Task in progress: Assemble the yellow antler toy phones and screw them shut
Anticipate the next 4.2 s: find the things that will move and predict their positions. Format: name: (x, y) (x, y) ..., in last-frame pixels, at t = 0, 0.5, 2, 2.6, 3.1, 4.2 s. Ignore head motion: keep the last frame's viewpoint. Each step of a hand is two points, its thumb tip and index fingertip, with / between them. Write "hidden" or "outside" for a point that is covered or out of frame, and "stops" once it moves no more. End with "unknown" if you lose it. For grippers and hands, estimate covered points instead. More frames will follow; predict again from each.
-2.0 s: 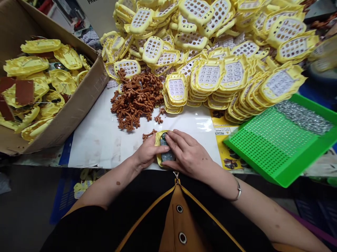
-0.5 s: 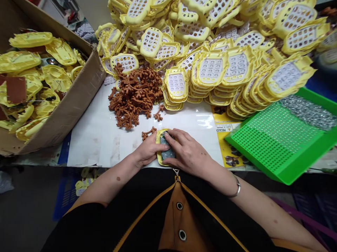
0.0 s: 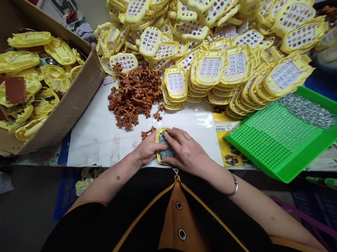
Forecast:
yellow toy phone back shell with circuit board: (165, 146) (167, 145) (217, 140) (216, 139) (215, 138) (213, 140)
electric screwdriver: (325, 183) hidden hidden hidden outside outside
left hand: (171, 147)/(169, 134) (173, 147)/(172, 134) (225, 145)/(227, 132) (226, 142)/(224, 130) (225, 142)/(223, 130) (219, 144)/(223, 130)
right hand: (162, 161)/(162, 134) (169, 150)/(165, 133) unknown

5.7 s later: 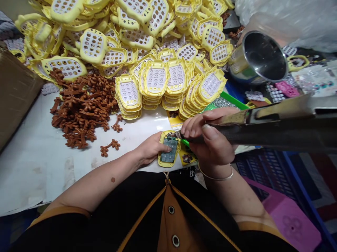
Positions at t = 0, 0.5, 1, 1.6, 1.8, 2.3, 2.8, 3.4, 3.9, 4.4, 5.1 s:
yellow toy phone back shell with circuit board: (168, 148) (168, 148) (167, 149) (168, 148) (168, 147) (163, 135) (163, 136) (164, 135) (164, 137) (93, 165) (90, 175)
electric screwdriver: (263, 127) hidden hidden (326, 116) (311, 113) (319, 136) (292, 179) (279, 176) (273, 181) hidden hidden
left hand: (175, 152)/(177, 137) (176, 152)/(177, 139) (174, 152)/(177, 139) (175, 150)/(176, 137) (175, 149)/(176, 136) (170, 139)/(170, 126) (169, 137)/(169, 125) (171, 138)/(170, 125) (169, 140)/(169, 128) (93, 168)/(103, 148) (89, 178)/(99, 160)

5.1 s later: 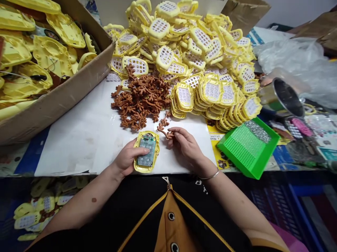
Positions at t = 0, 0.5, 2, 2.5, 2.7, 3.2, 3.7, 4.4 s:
yellow toy phone back shell with circuit board: (146, 151) (157, 158) (158, 162) (158, 161) (157, 161) (158, 160) (160, 153) (157, 135)
brown antler piece: (165, 132) (168, 140) (169, 143) (167, 140) (168, 143) (169, 146) (167, 132) (158, 114)
yellow toy phone front shell with keypad: (184, 97) (184, 97) (184, 97) (184, 97) (184, 97) (184, 97) (184, 97) (179, 112)
left hand: (151, 152)/(152, 141) (163, 158)/(160, 146) (164, 165)/(165, 156) (164, 164)/(164, 155) (162, 162)/(164, 152) (162, 166)/(164, 151) (165, 155)/(164, 142) (163, 135)/(160, 126)
right hand: (174, 132)/(169, 131) (175, 140)/(173, 137) (165, 143)/(167, 142) (166, 139)/(165, 137) (178, 136)/(170, 134) (174, 152)/(173, 146) (196, 135)/(195, 125) (186, 130)/(181, 131)

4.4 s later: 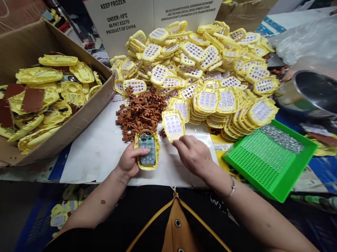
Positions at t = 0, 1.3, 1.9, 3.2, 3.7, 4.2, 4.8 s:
yellow toy phone back shell with circuit board: (147, 150) (149, 147) (169, 143) (169, 158) (172, 157) (173, 157) (173, 155)
brown antler piece: (146, 132) (151, 126) (175, 129) (169, 135) (168, 143) (169, 146) (163, 139)
yellow toy phone front shell with keypad: (173, 125) (179, 152) (175, 147) (177, 158) (181, 158) (181, 158) (176, 162)
left hand: (151, 150)/(152, 141) (141, 132)/(157, 131) (176, 145)/(170, 128) (171, 149)/(171, 143) (177, 157)/(176, 144) (180, 157)/(177, 145) (174, 149)/(176, 142)
right hand: (178, 143)/(175, 144) (186, 162)/(170, 148) (166, 163)/(165, 139) (175, 170)/(162, 164) (178, 157)/(173, 161) (179, 160)/(171, 158) (174, 162)/(173, 155)

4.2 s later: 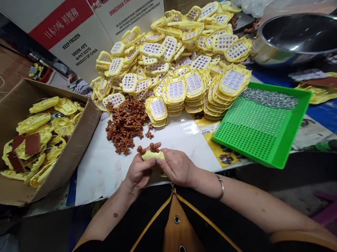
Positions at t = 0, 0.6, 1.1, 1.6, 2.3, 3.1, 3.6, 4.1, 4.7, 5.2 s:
yellow toy phone back shell with circuit board: (154, 158) (155, 155) (157, 160) (158, 162) (158, 162) (171, 157) (171, 158) (167, 161) (161, 142) (158, 152)
brown antler piece: (148, 148) (141, 144) (144, 148) (148, 147) (155, 146) (182, 153) hidden hidden (161, 120) (151, 130)
yellow toy phone front shell with keypad: (160, 157) (157, 162) (161, 158) (162, 160) (159, 165) (172, 156) (171, 157) (167, 159) (162, 144) (162, 150)
left hand: (156, 157)/(157, 145) (149, 152)/(155, 143) (157, 158)/(161, 144) (159, 164)/(164, 149) (162, 161)/(161, 151) (169, 164)/(173, 157) (169, 164)/(173, 157) (163, 165)/(169, 157) (152, 149)/(155, 140) (165, 153)/(161, 137)
right hand: (157, 160)/(157, 158) (156, 162)/(159, 155) (159, 161)/(164, 164) (157, 168)/(160, 169) (167, 159)/(165, 153) (170, 160)/(176, 156) (171, 159)/(171, 156) (170, 161)/(169, 156) (160, 162)/(168, 157) (156, 168)/(158, 135)

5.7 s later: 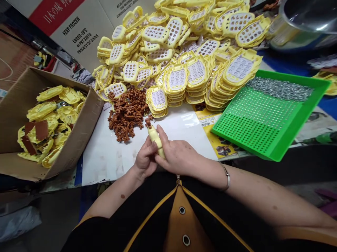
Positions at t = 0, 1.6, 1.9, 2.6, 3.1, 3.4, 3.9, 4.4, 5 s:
yellow toy phone back shell with circuit board: (156, 142) (176, 137) (197, 140) (212, 134) (214, 137) (214, 136) (212, 137) (212, 138) (214, 140)
electric screwdriver: (326, 139) (326, 139) (326, 139) outside outside outside outside outside outside
brown antler piece: (148, 123) (157, 122) (191, 118) (217, 112) (217, 113) (217, 113) (216, 114) (217, 114) (221, 116)
yellow toy phone front shell with keypad: (159, 141) (177, 139) (199, 142) (213, 136) (214, 138) (214, 138) (213, 139) (213, 140) (215, 142)
left hand: (157, 141)/(160, 132) (175, 133)/(175, 126) (198, 133)/(201, 128) (227, 130)/(225, 125) (229, 130)/(226, 128) (229, 130)/(226, 127) (228, 131)/(225, 127) (231, 132)/(225, 129) (233, 135)/(230, 129)

